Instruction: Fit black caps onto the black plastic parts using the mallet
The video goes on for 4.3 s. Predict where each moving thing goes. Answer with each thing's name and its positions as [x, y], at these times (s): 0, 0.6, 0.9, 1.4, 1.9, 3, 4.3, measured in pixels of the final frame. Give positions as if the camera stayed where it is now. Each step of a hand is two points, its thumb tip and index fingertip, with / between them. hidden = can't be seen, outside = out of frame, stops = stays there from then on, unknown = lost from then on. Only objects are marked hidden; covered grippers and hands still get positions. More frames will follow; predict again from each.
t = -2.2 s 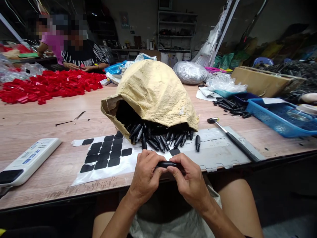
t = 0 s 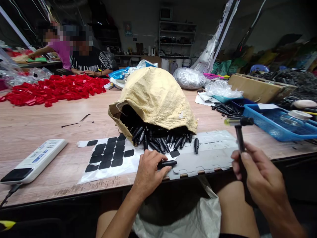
small mallet with black handle: [242, 153] [188, 183] [187, 183] [210, 171] [229, 144] [229, 145] [232, 150]
black plastic part: [146, 142] [146, 142] [146, 142] [146, 142] [146, 142] [146, 142] [165, 161]
left hand: [170, 167]/[168, 162] [170, 167]/[169, 163] [169, 167]/[169, 163] [169, 167]/[169, 163] [170, 164]/[170, 166] [174, 191]/[171, 194] [163, 164]/[162, 160]
right hand: [239, 152]/[235, 144] [189, 196]/[184, 172] [191, 193]/[184, 172] [210, 174]/[206, 157] [226, 141]/[223, 135] [222, 138]/[222, 135] [229, 148]/[231, 134]

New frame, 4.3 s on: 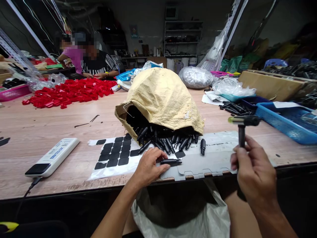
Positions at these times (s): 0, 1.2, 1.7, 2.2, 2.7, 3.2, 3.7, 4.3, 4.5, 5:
small mallet with black handle: [242, 153] [213, 176] [245, 166] [243, 165] [242, 165] [242, 165] [243, 164] [199, 186] [194, 188] [223, 176]
black plastic part: [170, 162] [170, 163] [170, 161] [189, 213] hidden hidden hidden hidden hidden hidden
black plastic part: [145, 147] [145, 147] [145, 147] [145, 147] [145, 147] [143, 148] [171, 162] [169, 162] [170, 163] [171, 163]
left hand: [167, 165]/[166, 161] [165, 169]/[166, 163] [168, 164]/[168, 162] [182, 213]/[184, 206] [179, 235]/[183, 223] [142, 152]/[140, 152] [171, 167]/[170, 163] [169, 167]/[170, 163] [168, 168]/[169, 166] [168, 167]/[170, 163]
right hand: [238, 151]/[240, 136] [209, 176]/[203, 159] [237, 156]/[233, 147] [229, 152]/[230, 146] [228, 153]/[230, 145] [228, 153]/[230, 145] [228, 150]/[228, 143] [192, 177]/[181, 161] [189, 178]/[175, 162] [210, 163]/[204, 150]

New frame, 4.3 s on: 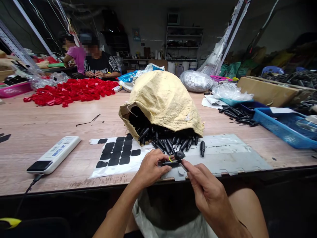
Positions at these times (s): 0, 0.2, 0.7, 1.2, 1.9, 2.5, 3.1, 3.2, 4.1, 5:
small mallet with black handle: [199, 185] [194, 187] [222, 176] [241, 162] [241, 162] [241, 163] [242, 162] [241, 162] [241, 163] [198, 187]
black plastic part: [203, 148] [203, 148] [203, 148] [203, 148] [203, 148] [203, 148] [203, 148] [203, 145] [169, 164] [166, 163]
left hand: [170, 168]/[171, 164] [169, 168]/[170, 166] [168, 167]/[170, 163] [169, 170]/[170, 165] [165, 169]/[168, 165] [164, 225]/[169, 221] [215, 158]/[206, 157] [211, 151]/[202, 148] [172, 167]/[169, 163] [170, 165]/[172, 168]
right hand: [192, 177]/[182, 161] [189, 178]/[176, 162] [209, 164]/[204, 151] [228, 147]/[227, 142] [229, 148]/[227, 142] [228, 147]/[227, 142] [228, 147]/[227, 141] [228, 147]/[227, 141] [227, 147]/[226, 143] [190, 178]/[178, 163]

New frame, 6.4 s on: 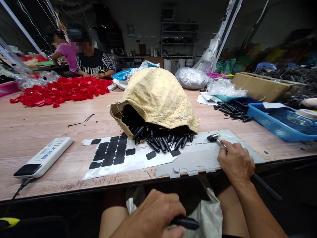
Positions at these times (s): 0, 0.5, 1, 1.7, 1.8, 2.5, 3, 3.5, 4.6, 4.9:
small mallet with black handle: [238, 163] [237, 163] [238, 163] [238, 163] [239, 163] [194, 186] [215, 174] [235, 165] stops
black plastic part: [154, 146] [154, 146] [155, 148] [165, 160] [166, 160] [163, 160] [165, 161] [166, 162] hidden hidden
left hand: [179, 229]/[183, 220] [181, 223]/[185, 216] [154, 151]/[157, 150] [166, 165]/[166, 159] [167, 165]/[167, 160] [168, 165]/[166, 163] [165, 165]/[167, 160] [167, 167]/[166, 160] [169, 235]/[171, 225] [176, 186]/[179, 186]
right hand: [224, 146]/[223, 142] [225, 147]/[223, 142] [225, 147]/[222, 141] [224, 147]/[222, 141] [226, 146]/[223, 139] [185, 172]/[174, 158] [203, 161]/[198, 149] [220, 149]/[218, 143] stops

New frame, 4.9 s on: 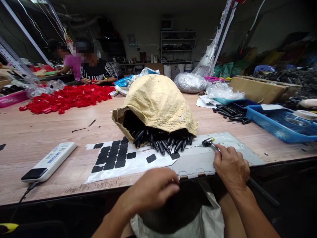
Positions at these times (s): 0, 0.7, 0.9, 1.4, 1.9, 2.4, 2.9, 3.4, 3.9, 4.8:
small mallet with black handle: [234, 167] [234, 167] [235, 167] [232, 166] [198, 181] [197, 181] [222, 169] [236, 163] stops
black plastic part: [160, 147] [166, 155] [171, 157] [166, 161] [166, 162] [166, 162] [167, 162] [167, 164] hidden hidden
left hand: [175, 188]/[178, 188] [164, 156]/[166, 154] [167, 160]/[169, 158] [168, 166]/[169, 161] [167, 167]/[167, 161] [167, 167]/[167, 162] [166, 167]/[167, 162] [169, 168]/[167, 163] [179, 230]/[175, 232] [166, 152]/[168, 150]
right hand: [219, 151]/[218, 145] [219, 151]/[218, 145] [219, 151]/[218, 145] [217, 149]/[216, 144] [184, 168]/[177, 156] [185, 169]/[176, 157] [208, 153]/[206, 146] [219, 146]/[219, 143] stops

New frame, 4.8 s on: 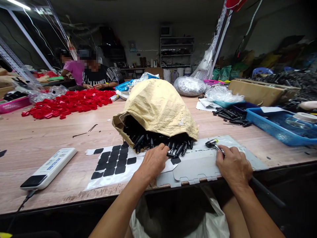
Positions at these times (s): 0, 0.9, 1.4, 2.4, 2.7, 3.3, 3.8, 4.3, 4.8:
small mallet with black handle: [238, 168] [238, 167] [192, 185] [234, 171] [233, 169] stops
black plastic part: [169, 154] [166, 166] [166, 166] [167, 166] [167, 166] [170, 162] hidden hidden hidden
left hand: [167, 157]/[168, 155] [167, 171]/[165, 166] [167, 171]/[165, 166] [166, 170]/[165, 165] [167, 168]/[165, 166] [164, 160]/[163, 168] [169, 233]/[170, 237] [180, 221]/[184, 217] [154, 143]/[150, 145]
right hand: [222, 150]/[221, 147] [222, 149]/[221, 142] [180, 171]/[173, 158] [217, 153]/[215, 148] [216, 151]/[215, 146] stops

